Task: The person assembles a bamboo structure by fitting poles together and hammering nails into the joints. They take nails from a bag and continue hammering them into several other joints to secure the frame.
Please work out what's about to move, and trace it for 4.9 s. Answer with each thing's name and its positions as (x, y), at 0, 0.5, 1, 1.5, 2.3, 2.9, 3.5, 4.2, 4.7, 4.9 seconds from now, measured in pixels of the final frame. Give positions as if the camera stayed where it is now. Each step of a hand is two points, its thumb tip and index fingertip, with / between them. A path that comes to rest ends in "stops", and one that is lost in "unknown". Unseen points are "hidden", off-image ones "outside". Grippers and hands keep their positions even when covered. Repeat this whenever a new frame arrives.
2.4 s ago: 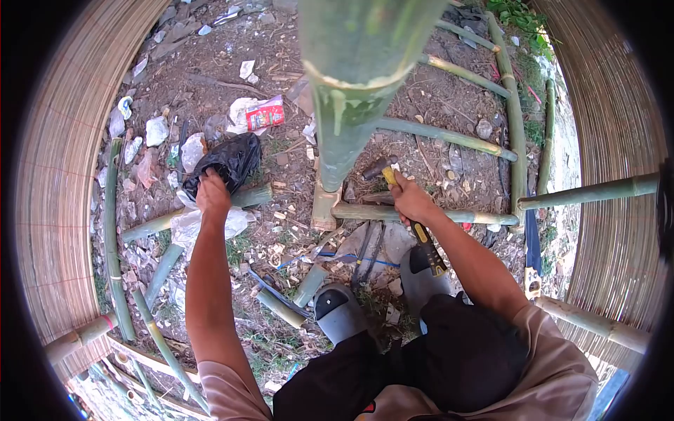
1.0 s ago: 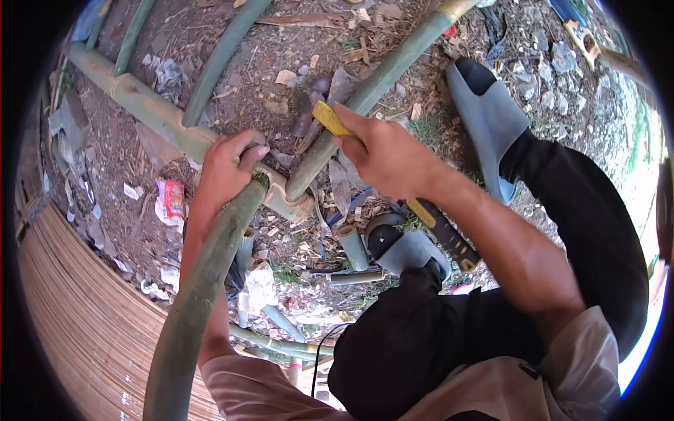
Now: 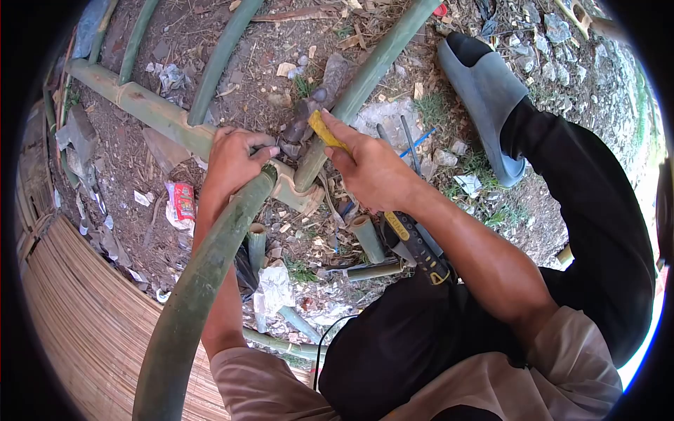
yellow-handled hammer: (366, 181) (358, 174) (363, 175) (354, 184) (362, 167) (360, 168) (364, 155) (343, 185) (355, 172) (357, 174)
left hand: (273, 152)/(268, 145) (273, 152)/(269, 145) (273, 155)/(268, 147) (229, 174)/(248, 149) (237, 165)/(246, 151) (236, 167)/(244, 153) (242, 174)/(253, 156) (248, 177)/(266, 158) (247, 178)/(264, 161) (248, 179)/(264, 164)
right hand: (336, 152)/(330, 114) (327, 140)/(323, 103) (331, 152)/(327, 120) (327, 155)/(324, 121) (337, 137)/(338, 98) (330, 146)/(327, 98) (337, 124)/(340, 82) (321, 163)/(318, 116) (328, 145)/(328, 106) (331, 146)/(334, 107)

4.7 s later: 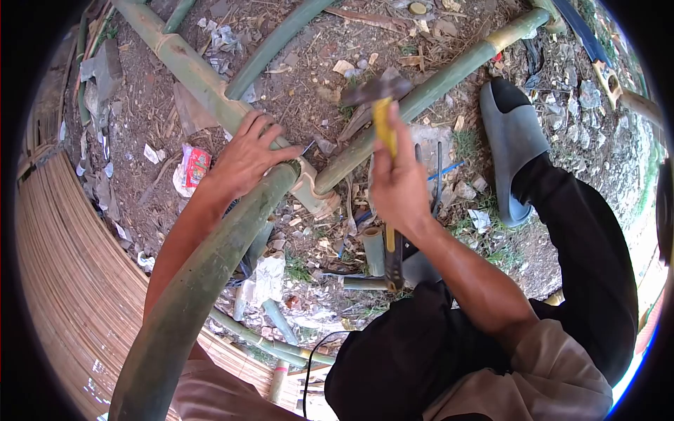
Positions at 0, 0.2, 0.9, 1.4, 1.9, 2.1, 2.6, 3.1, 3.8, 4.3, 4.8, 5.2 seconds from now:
yellow-handled hammer: (391, 184) (392, 186) (378, 197) (383, 198) (365, 208) (371, 207) (364, 205) (404, 175) (396, 171) (394, 157) (353, 100) (347, 91)
left hand: (275, 162)/(297, 151) (276, 164)/(296, 153) (262, 146)/(277, 133) (262, 146)/(275, 135) (262, 148)/(275, 134) (261, 148)/(276, 135) (264, 146)/(274, 136) (258, 163)/(241, 130) (185, 240)/(181, 237) (222, 285)/(182, 257) (240, 256)/(197, 237) (316, 187)/(262, 191)
right hand: (373, 152)/(381, 115) (375, 154)/(386, 118) (359, 170)/(364, 131) (368, 165)/(384, 131) (357, 170)/(372, 131) (356, 172)/(372, 136) (342, 178)/(344, 142) (375, 151)/(372, 111) (365, 147)/(357, 106) (366, 141)/(356, 101) (349, 121)/(312, 92) (348, 111)/(310, 92)

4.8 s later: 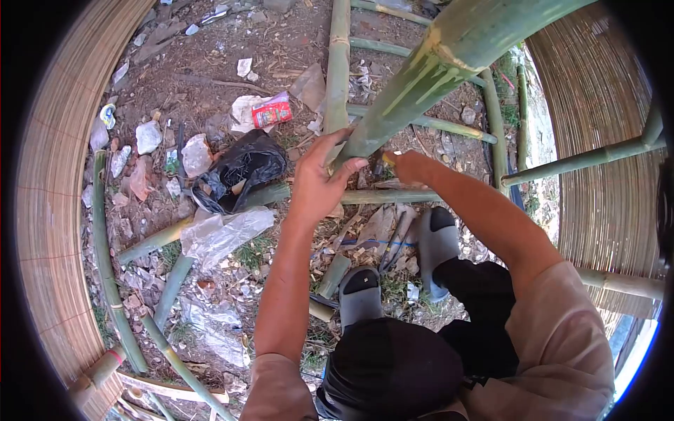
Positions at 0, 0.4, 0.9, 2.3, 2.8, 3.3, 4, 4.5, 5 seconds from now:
yellow-handled hammer: (411, 168) (412, 163) (415, 182) (411, 179) (414, 183) (414, 179) (416, 188) (426, 214) (401, 230)
left hand: (362, 164)/(345, 130) (359, 192)/(320, 167) (347, 184)/(318, 171) (220, 175)/(220, 168) (375, 334)/(364, 323) (447, 198)/(444, 188) (393, 160)/(392, 157) (353, 172)/(351, 170) (351, 178)/(347, 174)
right hand: (405, 174)/(392, 151) (408, 170)/(390, 150) (409, 179)/(399, 159) (409, 177)/(395, 155) (401, 180)/(394, 156) (402, 178)/(394, 158) (415, 176)/(413, 157) (420, 193)/(422, 190) (396, 219)/(412, 210)

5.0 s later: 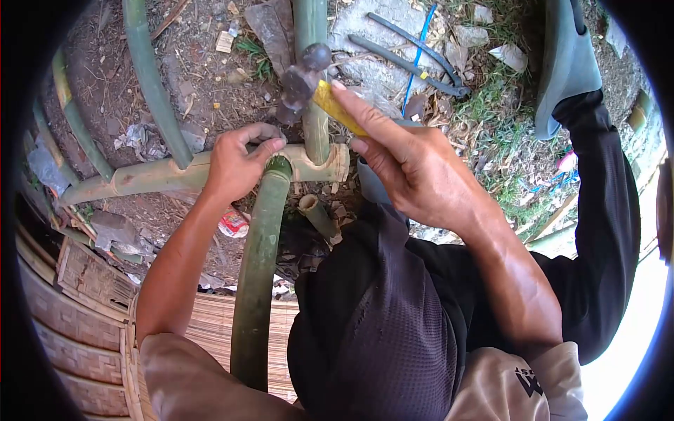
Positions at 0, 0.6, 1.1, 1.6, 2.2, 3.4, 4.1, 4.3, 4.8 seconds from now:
yellow-handled hammer: (390, 151) (370, 151) (372, 154) (381, 139) (359, 143) (357, 159) (376, 154) (361, 177) (359, 166)
left hand: (280, 143)/(275, 139) (280, 145)/(275, 141) (278, 146)/(275, 145) (252, 189)/(260, 150) (259, 179)/(271, 145) (262, 176)/(268, 146) stops
right hand: (361, 148)/(341, 87) (340, 146)/(318, 92) (347, 142)/(323, 94) (353, 130)/(330, 80) (338, 137)/(318, 87) (342, 151)/(322, 101) (349, 141)/(335, 86) (340, 164)/(319, 118) (342, 163)/(322, 115)

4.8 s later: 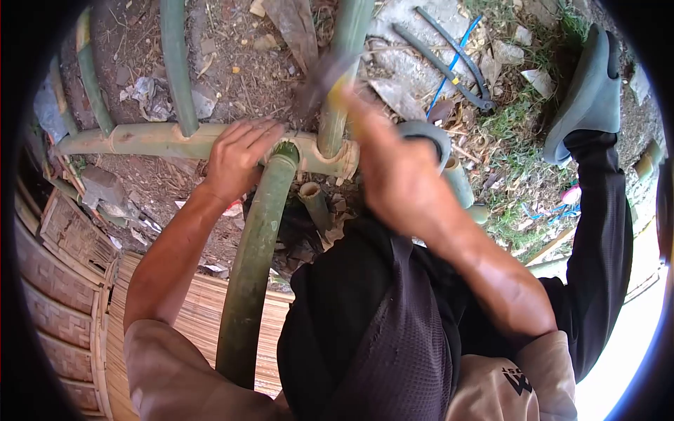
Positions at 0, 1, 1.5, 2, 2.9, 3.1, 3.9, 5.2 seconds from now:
yellow-handled hammer: (381, 158) (370, 178) (370, 179) (374, 160) hidden hidden hidden hidden
left hand: (267, 156)/(279, 126) (267, 154)/(280, 124) (264, 156)/(279, 126) (253, 165)/(258, 127) (258, 110)/(248, 99) (245, 70)/(212, 62) (245, 315)/(208, 290) (301, 227)/(289, 233)
right hand: (363, 152)/(352, 96) (349, 161)/(336, 108) (351, 163)/(333, 107) (345, 157)/(329, 101) unknown

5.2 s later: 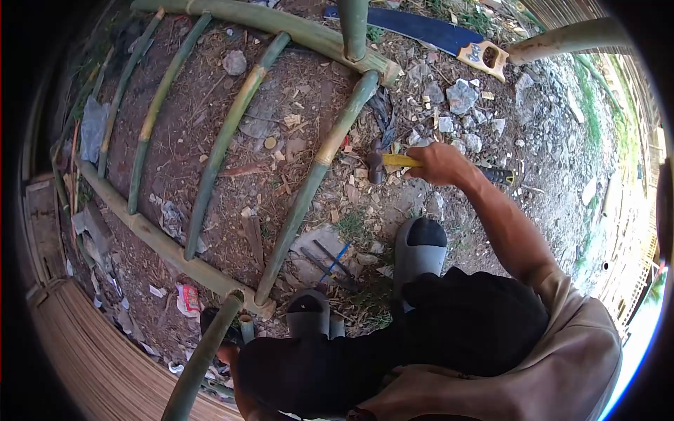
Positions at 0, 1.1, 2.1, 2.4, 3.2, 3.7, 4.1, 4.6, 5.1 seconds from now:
yellow-handled hammer: (437, 165) (474, 148) (475, 84) (453, 52) (446, 25) (446, 31) (443, 42) (450, 31) (434, 34)
right hand: (407, 176)/(415, 164) (451, 146)/(457, 144) (459, 73)/(456, 64) (436, 36)/(432, 26) (428, 7)/(413, 8) (431, 16)/(421, 13) (427, 28)/(419, 27) (426, 23)/(424, 16) (421, 22)/(416, 14)

